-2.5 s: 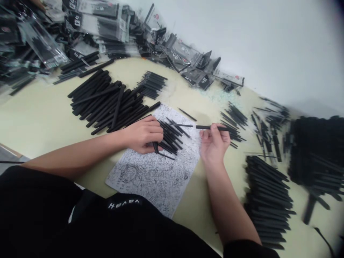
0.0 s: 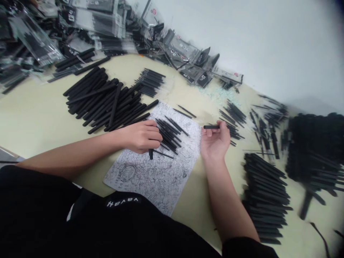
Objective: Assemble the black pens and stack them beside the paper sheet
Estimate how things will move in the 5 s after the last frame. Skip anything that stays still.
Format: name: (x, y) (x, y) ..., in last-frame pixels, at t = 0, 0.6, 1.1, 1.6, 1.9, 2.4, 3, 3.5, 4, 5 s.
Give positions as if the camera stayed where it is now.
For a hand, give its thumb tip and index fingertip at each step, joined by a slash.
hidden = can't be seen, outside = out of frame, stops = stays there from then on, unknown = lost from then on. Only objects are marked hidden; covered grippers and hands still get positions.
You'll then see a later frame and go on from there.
black pen barrel: (216, 127) (209, 127) (208, 128) (210, 127) (208, 127) (206, 127) (207, 126) (205, 128) (203, 129) (198, 131)
black pen cap: (151, 153) (154, 136) (156, 135) (155, 136) (155, 136) (153, 135) (153, 134) (154, 136) (154, 138) (156, 135)
left hand: (154, 144)/(153, 149) (158, 131)/(155, 134) (158, 128)/(155, 132) (159, 129)/(155, 133) (158, 129)/(155, 132) (157, 129)/(154, 132) (156, 127)/(153, 131) (158, 129)/(154, 132) (160, 133)/(154, 135) (164, 131)/(157, 132)
right hand: (223, 122)/(219, 124) (217, 126)/(209, 127) (218, 127)/(205, 125) (219, 125)/(209, 122) (215, 125)/(206, 122) (209, 125)/(202, 122) (213, 123)/(204, 122) (207, 126)/(199, 123) (207, 128)/(195, 124) (201, 131)/(189, 125)

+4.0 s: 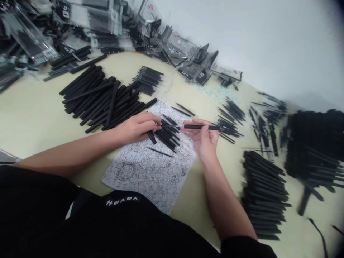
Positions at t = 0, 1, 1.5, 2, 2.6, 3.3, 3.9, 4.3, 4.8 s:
black pen barrel: (202, 127) (196, 129) (198, 128) (206, 125) (214, 122) (209, 123) (205, 125) (205, 124) (198, 128)
thin black ink refill: (173, 127) (171, 128) (172, 128) (175, 125) (181, 120) (174, 121) (179, 123) (179, 122) hidden
black pen cap: (152, 137) (154, 133) (155, 131) (155, 125) (152, 119) (148, 123) (151, 127) (150, 126) (151, 130)
left hand: (158, 131)/(152, 134) (162, 130)/(155, 130) (162, 130)/(154, 130) (165, 132)/(153, 124) (158, 123)/(153, 118) (158, 125)/(150, 122) (154, 126)/(151, 128) (153, 127)/(150, 127) (156, 126)/(151, 129)
right hand: (205, 126)/(193, 122) (199, 129)/(187, 123) (200, 128)/(190, 127) (212, 123)/(200, 124) (221, 119)/(207, 121) (214, 120)/(202, 121) (208, 123)/(198, 123) (208, 124)/(197, 123) (198, 128)/(189, 125)

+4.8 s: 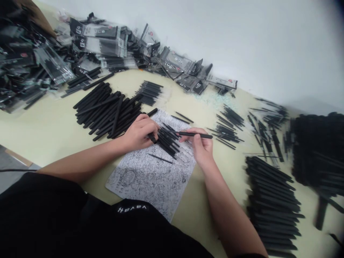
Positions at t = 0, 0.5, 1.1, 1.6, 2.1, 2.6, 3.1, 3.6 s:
black pen barrel: (196, 135) (200, 147) (200, 146) (199, 147) (210, 152) (202, 168) (180, 181) (181, 176)
black pen cap: (152, 138) (159, 149) (154, 150) (154, 150) (152, 142) (157, 141) (163, 144) (164, 145)
left hand: (156, 134)/(153, 137) (165, 141)/(161, 145) (166, 138)/(165, 138) (165, 138)/(166, 138) (162, 131)/(163, 133) (165, 131)/(160, 133) (165, 132)/(157, 137) (166, 135)/(159, 137)
right hand: (196, 135)/(187, 132) (184, 140)/(176, 141) (183, 139)/(175, 140) (180, 141)/(175, 138) (198, 138)/(185, 140) (195, 156)/(180, 149) (169, 171)/(162, 156) (170, 164)/(160, 155)

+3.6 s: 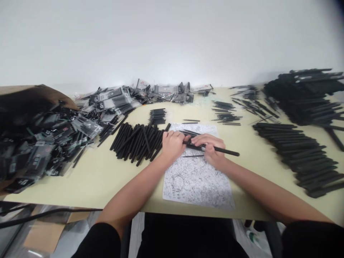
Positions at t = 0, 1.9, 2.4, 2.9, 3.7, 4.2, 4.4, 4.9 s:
black pen barrel: (219, 150) (195, 130) (194, 130) (197, 131) (198, 138) stops
left hand: (187, 137)/(182, 142) (187, 136)/(186, 136) (190, 137)/(186, 135) (191, 139)/(188, 136) (192, 143)/(187, 142) (194, 146)/(186, 143) (195, 147)/(186, 144) (195, 143)/(188, 142)

